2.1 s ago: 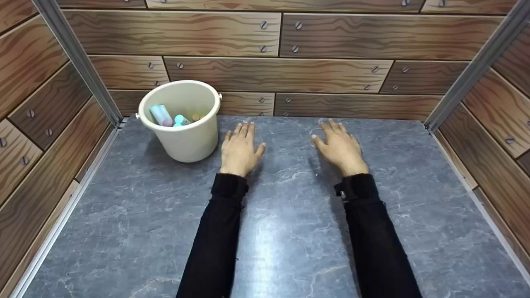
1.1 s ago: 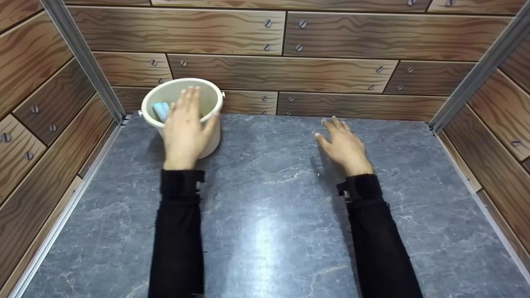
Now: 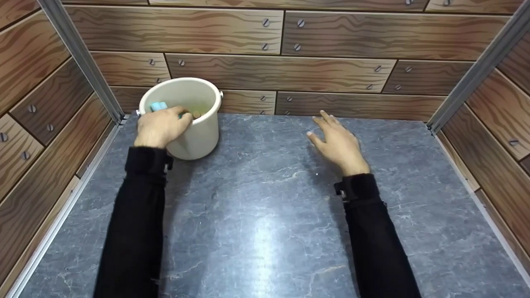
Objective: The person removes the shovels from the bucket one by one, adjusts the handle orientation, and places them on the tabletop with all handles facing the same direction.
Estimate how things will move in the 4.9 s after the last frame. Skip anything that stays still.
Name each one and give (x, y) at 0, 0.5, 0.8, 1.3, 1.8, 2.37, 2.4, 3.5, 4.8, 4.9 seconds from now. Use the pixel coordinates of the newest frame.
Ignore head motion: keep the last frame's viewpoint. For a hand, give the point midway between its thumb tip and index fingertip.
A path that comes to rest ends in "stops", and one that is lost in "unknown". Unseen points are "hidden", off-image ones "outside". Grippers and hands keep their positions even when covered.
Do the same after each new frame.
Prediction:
light blue toy shovel: hidden hidden hidden (186, 113) (179, 107) (173, 89) (173, 88) (205, 75) (259, 104) (262, 107)
left hand: (201, 117) (207, 123) (199, 123) (194, 111) (190, 96) (182, 82) (182, 81) (209, 79) (259, 120) (261, 122)
right hand: (317, 131) (297, 137) (293, 142) (294, 141) (297, 140) unknown

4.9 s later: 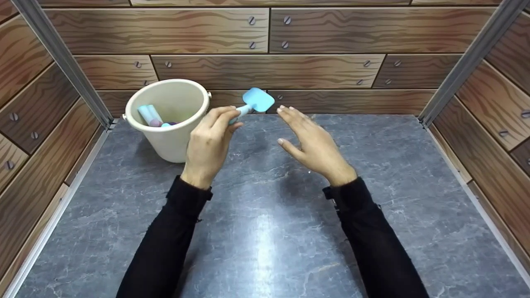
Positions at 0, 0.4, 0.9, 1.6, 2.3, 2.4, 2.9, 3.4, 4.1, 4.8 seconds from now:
light blue toy shovel: (249, 107) (264, 115) (277, 125) (281, 139) (308, 128) (313, 126) (330, 124) (348, 126) (356, 127) (355, 130)
left hand: (249, 122) (260, 131) (272, 142) (280, 149) (277, 146) (277, 146) (277, 148) (275, 150) stops
right hand: (286, 131) (283, 133) (282, 137) (285, 146) (311, 135) (316, 133) (336, 132) (353, 133) (361, 133) (362, 139)

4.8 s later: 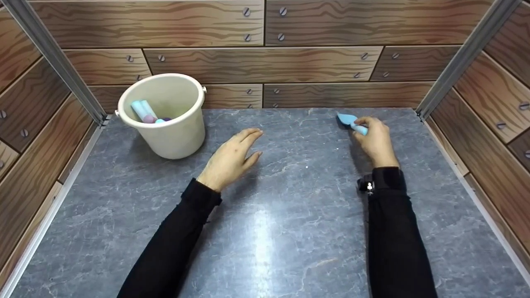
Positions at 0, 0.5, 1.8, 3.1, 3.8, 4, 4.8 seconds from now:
left hand: (270, 146) (269, 146) (228, 119) (176, 121) (171, 122) (173, 121) (177, 123)
right hand: (360, 132) (356, 143) (319, 121) (284, 136) (285, 136) (284, 137) (280, 139)

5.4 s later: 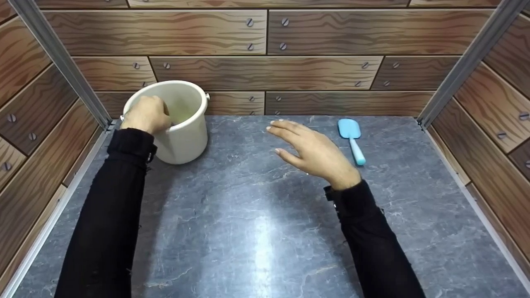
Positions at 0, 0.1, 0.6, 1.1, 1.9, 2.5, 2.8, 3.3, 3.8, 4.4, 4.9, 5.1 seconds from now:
purple toy shovel with pink handle: hidden hidden (164, 118) (161, 101) (168, 80) (194, 76) (205, 78) (221, 86) (232, 100) (249, 112) (265, 120) (270, 124)
left hand: (177, 127) (176, 125) (170, 114) (165, 104) (169, 90) (194, 90) (204, 95) (220, 104) (230, 117) (247, 128) (259, 137) (264, 140)
right hand: (278, 144) (278, 142) (279, 133) unknown

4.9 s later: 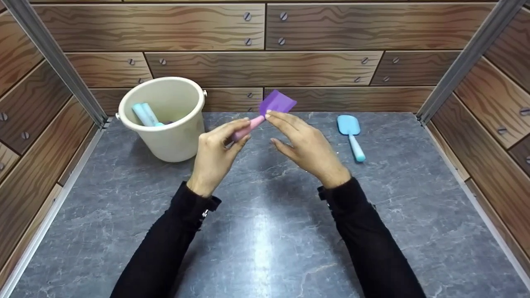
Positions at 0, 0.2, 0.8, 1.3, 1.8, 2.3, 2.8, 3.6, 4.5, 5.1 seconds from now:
purple toy shovel with pink handle: (264, 117) (268, 122) (274, 131) (276, 130) (304, 120) (334, 115) (355, 114) (369, 122) (371, 126) (369, 129)
left hand: (258, 134) (263, 137) (273, 144) (270, 141) (269, 140) (268, 141) (273, 150) (288, 168) stops
right hand: (277, 134) (278, 136) (280, 140) (291, 135) (314, 129) (345, 125) (368, 122) (382, 130) (384, 133) (383, 137)

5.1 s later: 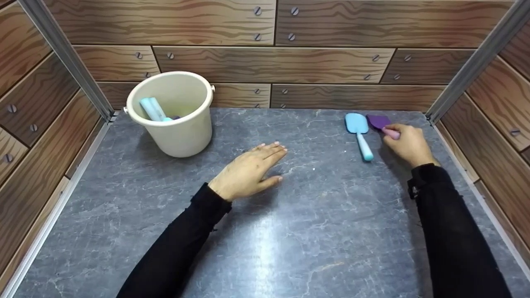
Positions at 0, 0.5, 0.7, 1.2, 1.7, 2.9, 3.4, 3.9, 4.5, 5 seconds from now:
left hand: (292, 168) (290, 166) (288, 164) (279, 153) (268, 143) (229, 118) (207, 120) (206, 121) (199, 118) (195, 123)
right hand: (391, 137) (390, 142) (388, 138) (373, 130) (349, 127) (305, 129) (293, 133) (284, 139) (279, 144) (275, 148)

